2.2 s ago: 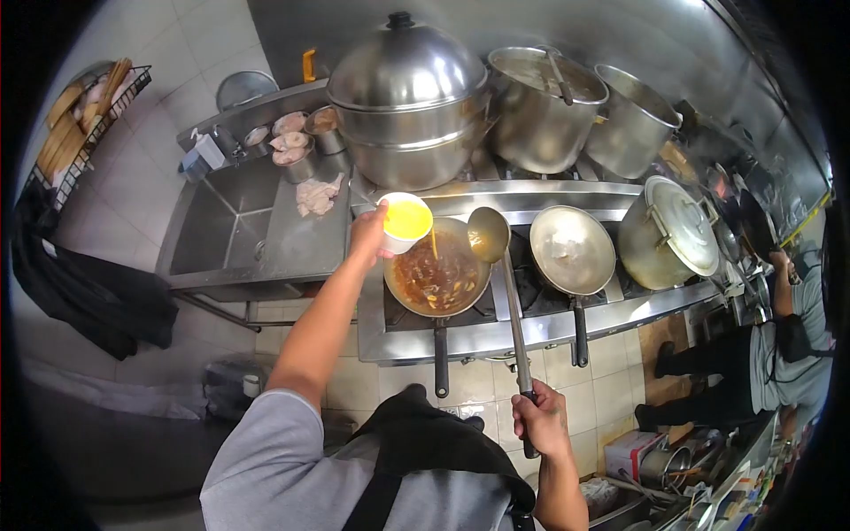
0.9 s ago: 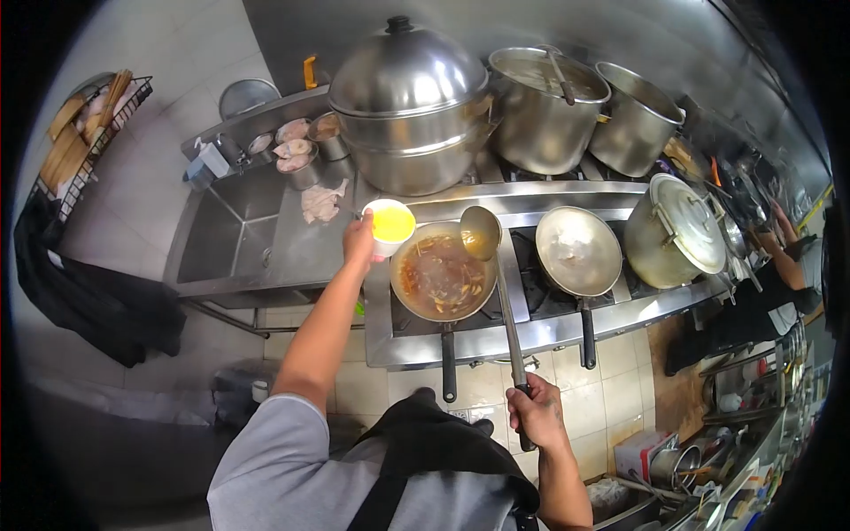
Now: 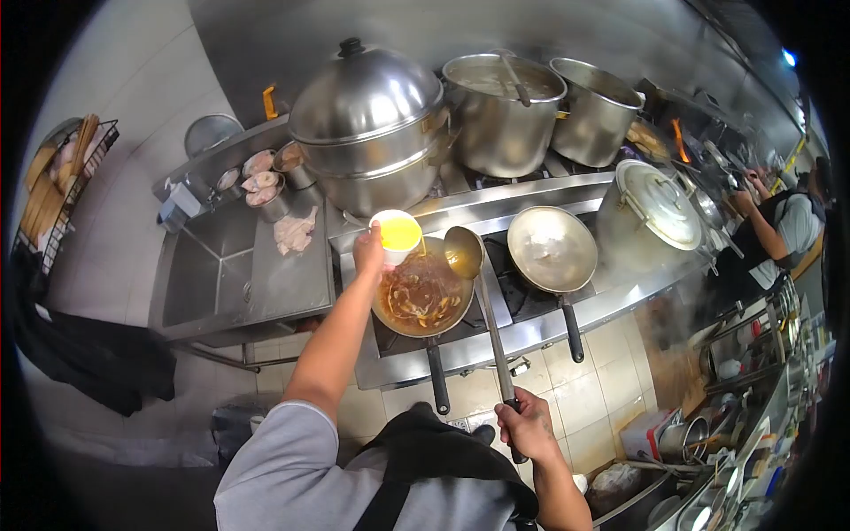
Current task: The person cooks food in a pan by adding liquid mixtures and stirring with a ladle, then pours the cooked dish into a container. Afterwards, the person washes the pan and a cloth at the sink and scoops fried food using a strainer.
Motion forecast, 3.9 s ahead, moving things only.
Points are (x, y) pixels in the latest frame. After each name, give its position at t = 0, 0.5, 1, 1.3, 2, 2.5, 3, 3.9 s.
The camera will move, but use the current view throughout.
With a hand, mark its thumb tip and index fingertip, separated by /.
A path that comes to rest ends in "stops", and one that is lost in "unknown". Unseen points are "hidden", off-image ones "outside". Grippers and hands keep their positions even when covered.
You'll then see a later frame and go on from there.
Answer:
white paper cup of beaten egg: (396, 236) (377, 242) (371, 271) (370, 279) (371, 315) (558, 470) outside hidden
long-handled steel ladle: (487, 311) (476, 312) (455, 293) (448, 300) (466, 326) hidden hidden hidden
left hand: (377, 219)/(377, 231) (355, 224)/(364, 235) (345, 257)/(358, 263) (346, 268)/(360, 273) (342, 310)/(356, 304) (542, 451)/(541, 434) outside outside
right hand: (499, 404)/(501, 406) (496, 395)/(498, 397) (503, 371)/(508, 361) (511, 363)/(510, 355) (502, 406)/(522, 377) (584, 502)/(600, 464) outside unknown

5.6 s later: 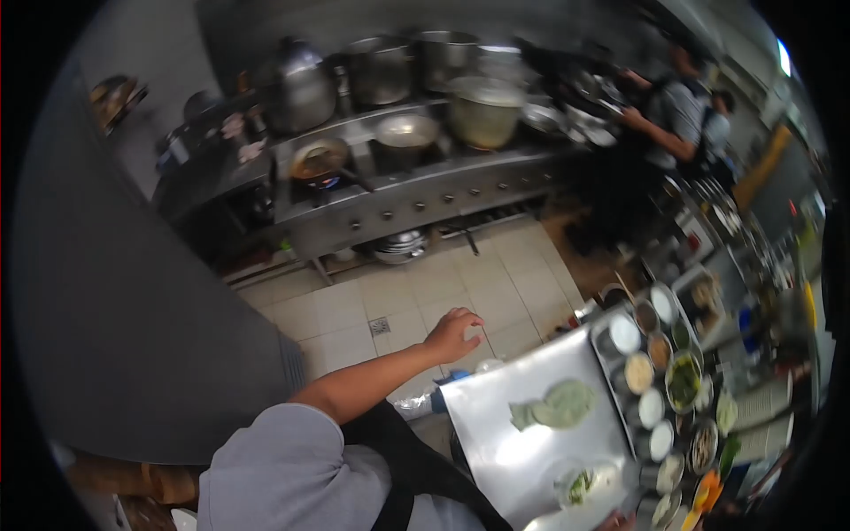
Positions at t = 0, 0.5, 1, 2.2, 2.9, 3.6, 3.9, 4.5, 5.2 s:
long-handled steel ladle: (345, 174) (345, 174) (331, 160) (335, 179) (335, 179) (336, 166) (372, 139) (456, 255) (617, 520)
metal frying pan with black handle: (319, 161) (319, 161) (319, 161) (319, 159) (319, 158) (318, 161) (357, 146) (479, 217) (636, 425)
left hand: (480, 337)/(481, 324) (306, 220)/(306, 221) (288, 203)/(288, 204) (322, 185)/(325, 191) (318, 181)/(322, 185) (299, 201)/(295, 198) (299, 192)/(297, 189) (375, 254)/(377, 247) (510, 424)/(515, 415)
right hand: (609, 508)/(620, 507) (406, 237)/(418, 224) (345, 166)/(353, 162) (359, 226)/(353, 229) (361, 186)/(349, 196) (343, 181)/(352, 185) (369, 175)/(380, 173) (436, 336)/(451, 340) outside

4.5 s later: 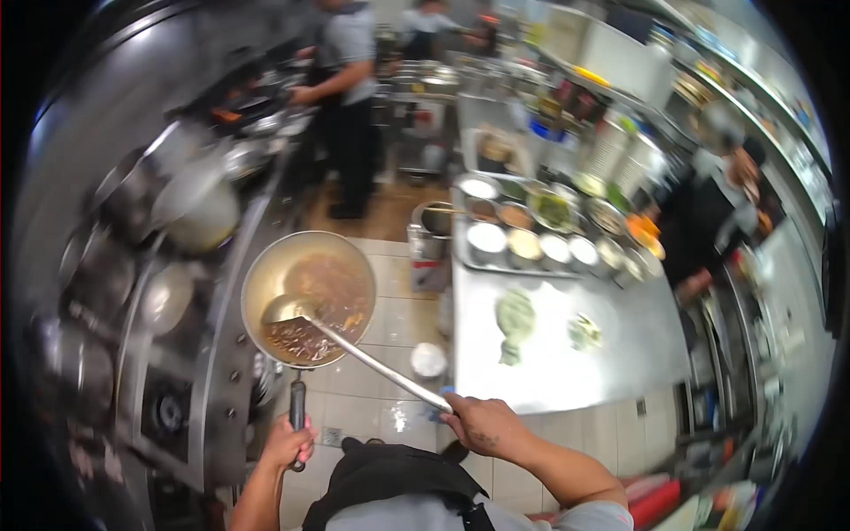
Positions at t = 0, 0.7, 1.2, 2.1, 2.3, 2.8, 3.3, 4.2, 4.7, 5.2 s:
long-handled steel ladle: (361, 356) (648, 318) (648, 325) (637, 343) (636, 347) (632, 359) (648, 321) (627, 365) (643, 332) (630, 362)
metal frying pan with black handle: (308, 300) (587, 275) (610, 262) (613, 258) (613, 257) (615, 257) (615, 254) (621, 258) stops
left hand: (314, 430)/(306, 424) (540, 376)/(534, 369) (551, 336)/(547, 332) (551, 322)/(545, 318) (551, 320)/(545, 317) (551, 319)/(546, 316) (548, 314)/(543, 310) (551, 316)/(547, 311) stops
right hand: (450, 414)/(455, 402) (656, 391)/(658, 388) (648, 394)/(647, 400) (634, 413)/(631, 421) (633, 418)/(629, 425) (629, 436)/(626, 437) (640, 395)/(641, 395) (620, 444)/(626, 438) (630, 415)/(637, 407) (629, 440)/(644, 425)

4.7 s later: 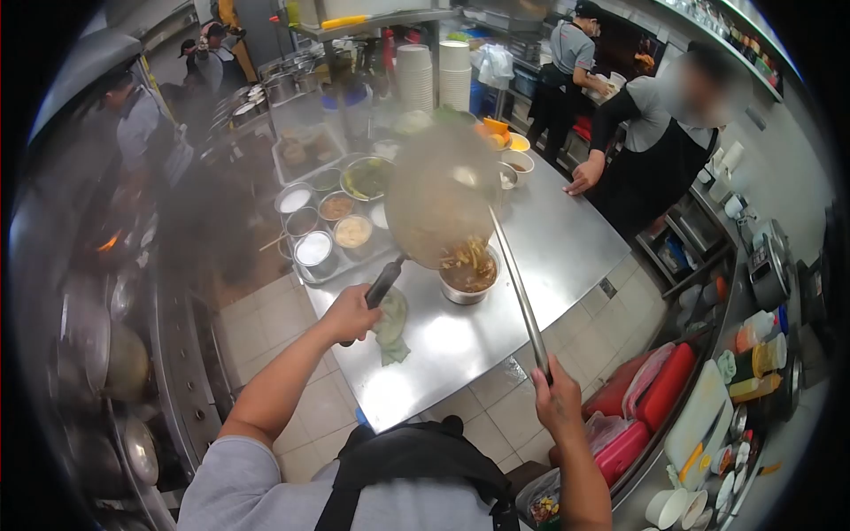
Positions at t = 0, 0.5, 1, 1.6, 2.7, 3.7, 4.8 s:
long-handled steel ladle: (510, 263) (516, 304) (516, 303) (505, 264) (526, 309) (553, 308) (481, 293)
metal frying pan with black handle: (442, 194) (444, 192) (445, 186) (446, 186) (466, 200) (462, 197) (381, 199)
left hand: (381, 311)/(378, 305) (380, 315)/(377, 308) (378, 295)/(372, 290) (374, 300)/(371, 294) (372, 302)/(366, 295) (377, 321)/(368, 315) (377, 351)/(372, 351)
right hand: (539, 370)/(547, 354) (560, 390)/(571, 367) (556, 407)/(564, 388) (541, 360)/(552, 338) (578, 398)/(587, 375) (615, 387)/(622, 363) (533, 398)/(534, 394)

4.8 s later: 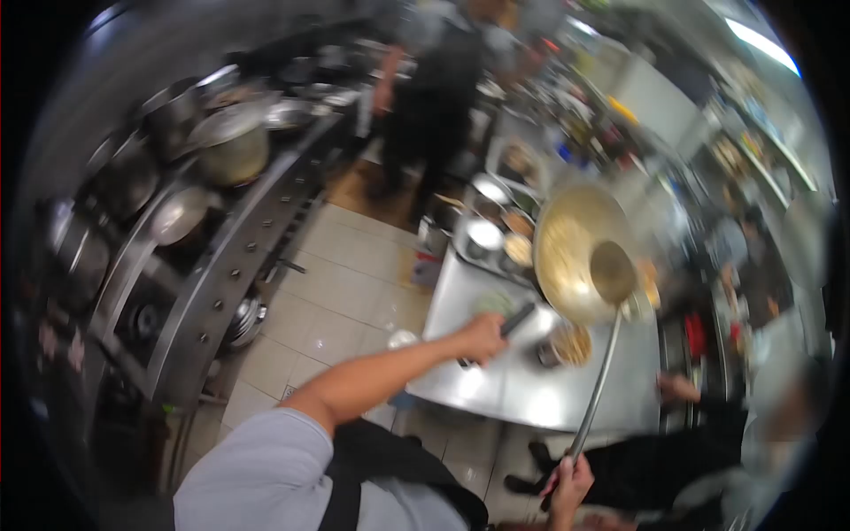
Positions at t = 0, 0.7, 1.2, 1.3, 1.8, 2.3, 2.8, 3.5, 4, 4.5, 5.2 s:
long-handled steel ladle: (607, 358) (175, 186) (80, 238) (75, 255) (69, 355) (78, 399) (90, 420) (102, 433) stops
metal frying pan with black handle: (584, 254) (141, 179) (38, 311) (35, 340) (59, 420) (86, 431) (110, 442) (97, 434) stops
pale pink dishcloth: (74, 352) (74, 352) (74, 352) (74, 352) (74, 352) (74, 352) (74, 352) (74, 352) (76, 353) (68, 345) (62, 383)
left hand: (505, 339)/(498, 337) (133, 312)/(131, 310) (63, 346)/(62, 349) (58, 364)/(58, 368) (67, 435)/(69, 438) (86, 456)/(87, 460) (107, 476)/(110, 480) (48, 392)/(50, 392) (65, 366)/(60, 357) (58, 339)/(55, 338) (47, 382)/(49, 383)
right hand: (565, 456)/(564, 454) (164, 330)/(169, 321) (83, 308)/(85, 306) (77, 308)/(79, 308) (64, 365)/(64, 363) (68, 408)/(70, 404) (72, 419)/(71, 418) (70, 413)/(74, 408) (80, 378)/(85, 370) (82, 364)/(85, 355) (51, 378)/(54, 380)

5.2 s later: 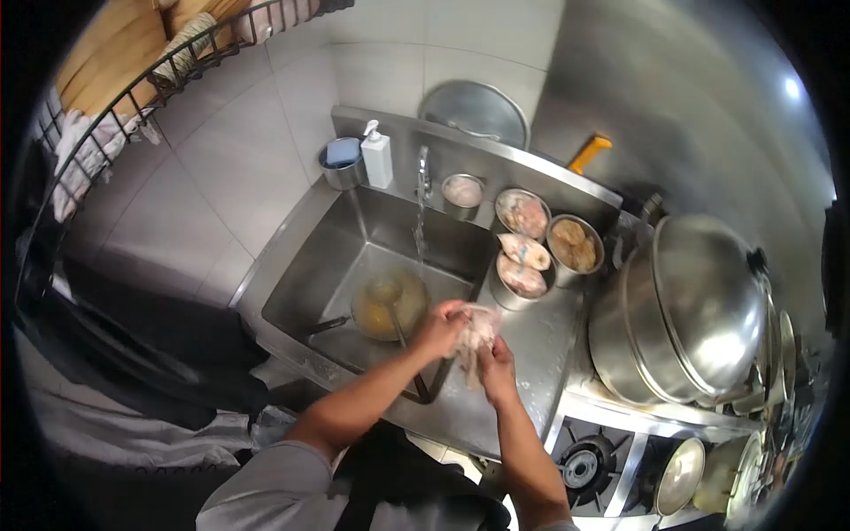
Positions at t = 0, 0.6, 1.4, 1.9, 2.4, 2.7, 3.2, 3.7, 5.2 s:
pale pink dishcloth: (475, 335) (417, 216) (408, 230) (418, 242) (443, 279) (458, 302) (481, 339) (514, 351) (524, 409)
left hand: (469, 311)/(466, 305) (413, 205)/(415, 190) (406, 208)/(414, 202) (409, 236)/(416, 204) (397, 313)/(403, 305) (395, 349)/(395, 338) (441, 313)/(448, 304) (503, 356)/(515, 332) (536, 362)/(541, 363)
right hand: (485, 338)/(478, 330) (418, 210)/(420, 205) (421, 226)/(425, 228) (415, 228)/(411, 221) (399, 316)/(401, 310) (406, 338)/(409, 339) (495, 341)/(511, 320) (532, 350)/(541, 340) (492, 431)/(496, 426)

